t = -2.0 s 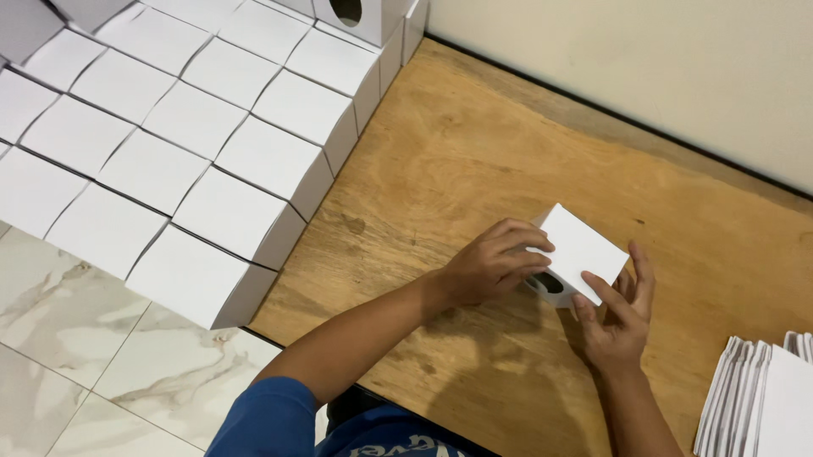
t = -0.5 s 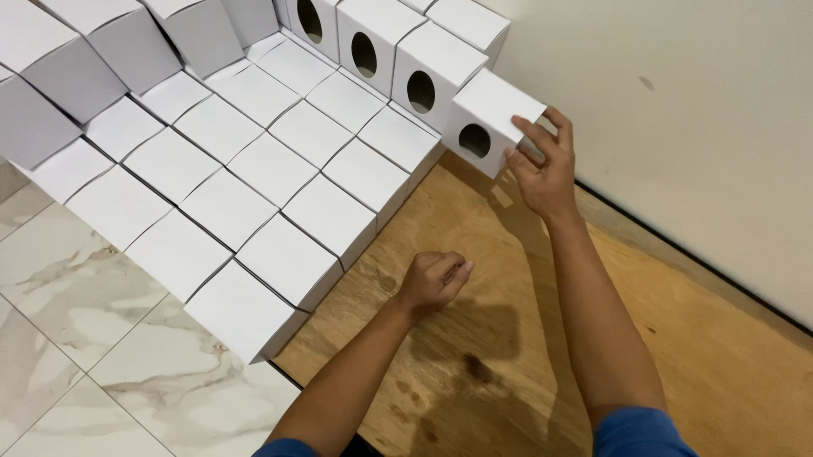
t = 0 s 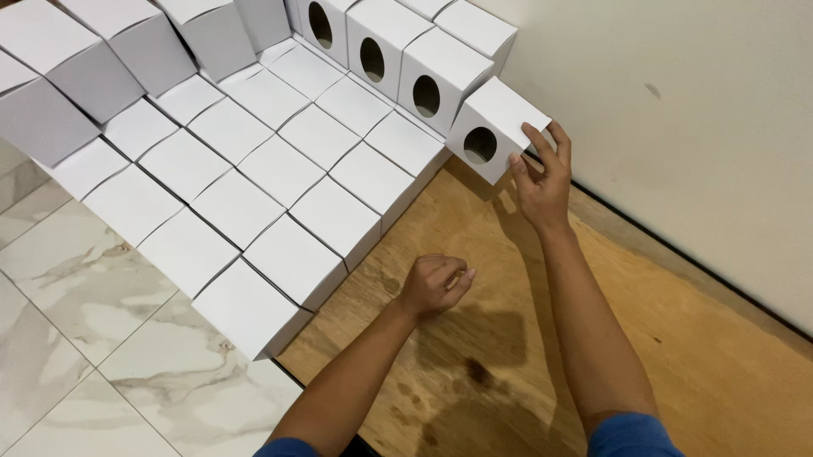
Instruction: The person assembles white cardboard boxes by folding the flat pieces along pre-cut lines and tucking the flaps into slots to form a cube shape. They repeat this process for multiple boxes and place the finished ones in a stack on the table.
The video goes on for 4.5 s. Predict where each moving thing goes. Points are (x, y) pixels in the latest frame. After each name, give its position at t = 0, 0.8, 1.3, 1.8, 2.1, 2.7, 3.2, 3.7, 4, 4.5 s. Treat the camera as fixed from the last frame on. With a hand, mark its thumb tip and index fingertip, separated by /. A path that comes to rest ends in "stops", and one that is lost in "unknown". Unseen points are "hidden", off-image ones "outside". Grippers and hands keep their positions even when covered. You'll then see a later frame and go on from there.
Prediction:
white box with oval window: (498, 128) (393, 115) (371, 96) (371, 93) (368, 90) (365, 87) (365, 87) (361, 83) (364, 86) (459, 127)
white box with oval window: (329, 20) (329, 20) (329, 20) outside outside outside outside outside outside outside
left hand: (473, 271)/(467, 271) (367, 155)/(342, 133) (311, 50)/(304, 49) outside/(287, 6) outside outside outside outside outside/(318, 17) (398, 68)/(391, 59)
right hand: (513, 154)/(524, 125) (412, 152)/(423, 116) (378, 135)/(380, 88) (377, 113)/(383, 89) (375, 109)/(383, 88) (371, 103)/(377, 80) (372, 103)/(378, 81) (357, 107)/(367, 82) (379, 114)/(365, 84) (458, 165)/(465, 127)

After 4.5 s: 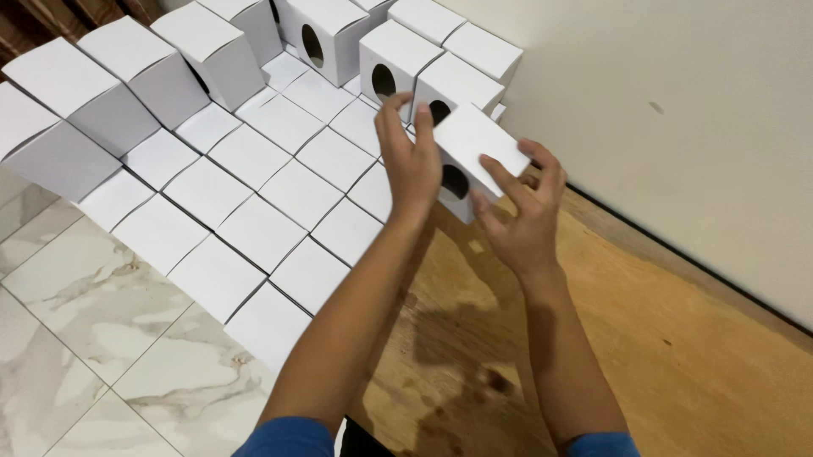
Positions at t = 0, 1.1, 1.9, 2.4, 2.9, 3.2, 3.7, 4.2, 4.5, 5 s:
white box with oval window: (476, 155) (509, 137) (499, 135) (476, 123) (471, 126) (465, 122) (474, 124) (477, 122) (474, 120) (459, 106)
white box with oval window: (456, 91) (455, 92) (443, 91) (418, 81) (413, 84) (408, 79) (419, 82) (423, 83) (421, 80) (407, 70)
white box with oval window: (398, 61) (398, 61) (380, 55) (358, 48) (354, 49) (350, 48) (360, 52) (365, 52) (362, 49) (348, 39)
left hand: (418, 103)/(408, 92) (454, 82)/(406, 89) (403, 60)/(396, 77) (377, 54)/(374, 67) (359, 63)/(371, 79) (342, 56)/(339, 72) (343, 42)/(303, 37) (344, 42)/(312, 39) (343, 42)/(316, 35) (324, 32)/(300, 29)
right hand: (476, 190)/(482, 155) (516, 158)/(521, 130) (506, 154)/(508, 133) (479, 143)/(480, 122) (474, 147)/(476, 124) (469, 142)/(470, 118) (474, 138)/(475, 114) (478, 137)/(480, 115) (473, 136)/(475, 114) (459, 124)/(463, 99)

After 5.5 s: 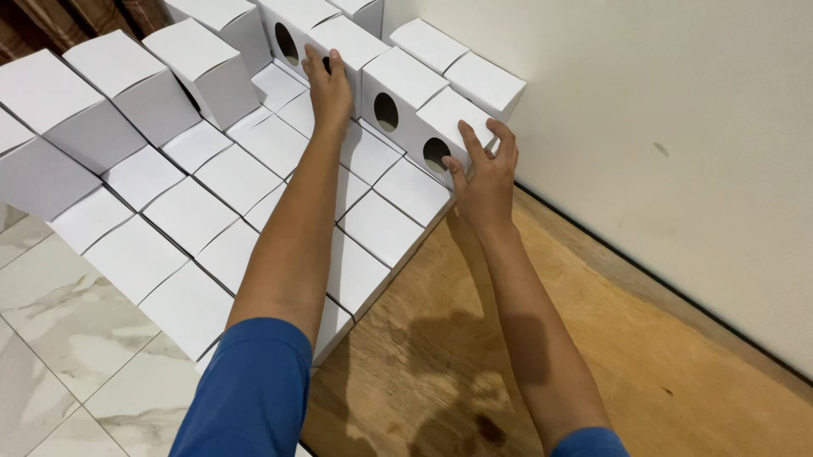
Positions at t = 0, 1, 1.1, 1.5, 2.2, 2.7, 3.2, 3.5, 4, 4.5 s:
left hand: (330, 51)/(306, 47) (376, 95)/(352, 76) (415, 122)/(390, 97) (642, 351)/(631, 304) outside outside outside outside outside outside
right hand: (451, 156)/(460, 127) (448, 170)/(488, 122) (462, 184)/(510, 143) (611, 332)/(638, 310) outside outside outside outside outside outside

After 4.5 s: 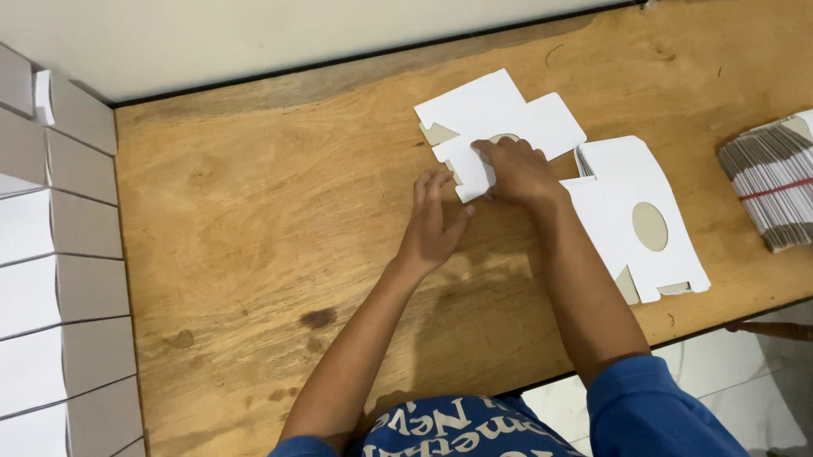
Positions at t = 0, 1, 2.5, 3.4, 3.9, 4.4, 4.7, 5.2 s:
white die-cut box blank with oval window: (498, 131) (380, 167) (374, 179) (369, 192) (355, 196) (371, 207) (383, 215) (358, 197)
left hand: (471, 208)/(453, 172) (361, 186)/(338, 152) (279, 162)/(223, 135) (242, 179)/(211, 158) (256, 183)/(211, 129) (365, 301)/(253, 148) (365, 307)/(274, 175) (313, 228)/(223, 171)
right hand: (490, 195)/(476, 146) (402, 159)/(407, 124) (436, 167)/(426, 168) (446, 137)/(450, 191) (401, 213)/(397, 127) (422, 266)/(454, 118) (421, 280)/(415, 180) (414, 208)/(446, 193)

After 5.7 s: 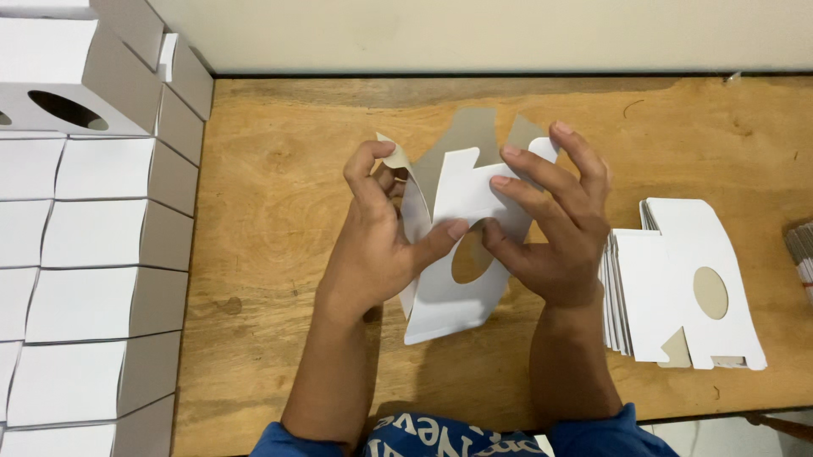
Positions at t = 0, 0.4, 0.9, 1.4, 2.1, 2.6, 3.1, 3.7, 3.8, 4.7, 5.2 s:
white die-cut box blank with oval window: (460, 222) (455, 233) (470, 187) (473, 177) (477, 171) (504, 170) (470, 149) (475, 145) stops
left hand: (461, 224)/(397, 154) (458, 210)/(383, 149) (462, 233)/(415, 152) (454, 205)/(427, 220) (425, 205)/(429, 204) (421, 181)/(401, 152) (474, 212)/(412, 155) (517, 231)/(488, 219) (518, 230)/(493, 219) (482, 220)/(475, 206) (493, 224)/(481, 220)
right hand: (489, 205)/(497, 184) (492, 206)/(485, 178) (494, 211)/(476, 221) (486, 199)/(468, 218) (534, 227)/(592, 185) (577, 197)/(568, 221) (541, 196)/(555, 139) (513, 172)/(637, 128) (513, 171)/(641, 124) (523, 195)/(514, 194) (521, 190)/(510, 199)

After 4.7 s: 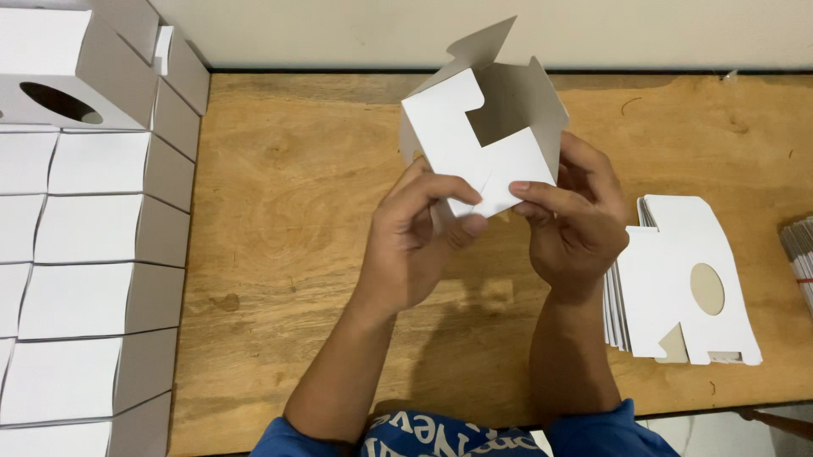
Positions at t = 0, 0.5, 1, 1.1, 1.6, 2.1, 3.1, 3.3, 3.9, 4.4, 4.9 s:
white die-cut box blank with oval window: (483, 133) (479, 138) (470, 138) (473, 148) (500, 181) (485, 183) (497, 197) (511, 188) (510, 203) (495, 206) (478, 244)
left hand: (483, 215)/(476, 201) (494, 219)/(483, 215) (501, 226)/(489, 210) (512, 242)/(510, 215) (453, 254)/(418, 165) (473, 254)/(456, 162) (496, 277)/(446, 225) (503, 273)/(473, 181) (471, 311)/(458, 214) (444, 280)/(457, 251) (454, 313)/(457, 238)
right hand: (524, 190)/(515, 189) (522, 185)/(511, 194) (560, 187)/(542, 158) (556, 162)/(553, 153) (582, 163)/(585, 149) (493, 271)/(502, 206) (539, 200)/(537, 205) (532, 218)/(550, 222) (605, 272)/(586, 201) (567, 284)/(574, 259) (538, 217)/(548, 176)

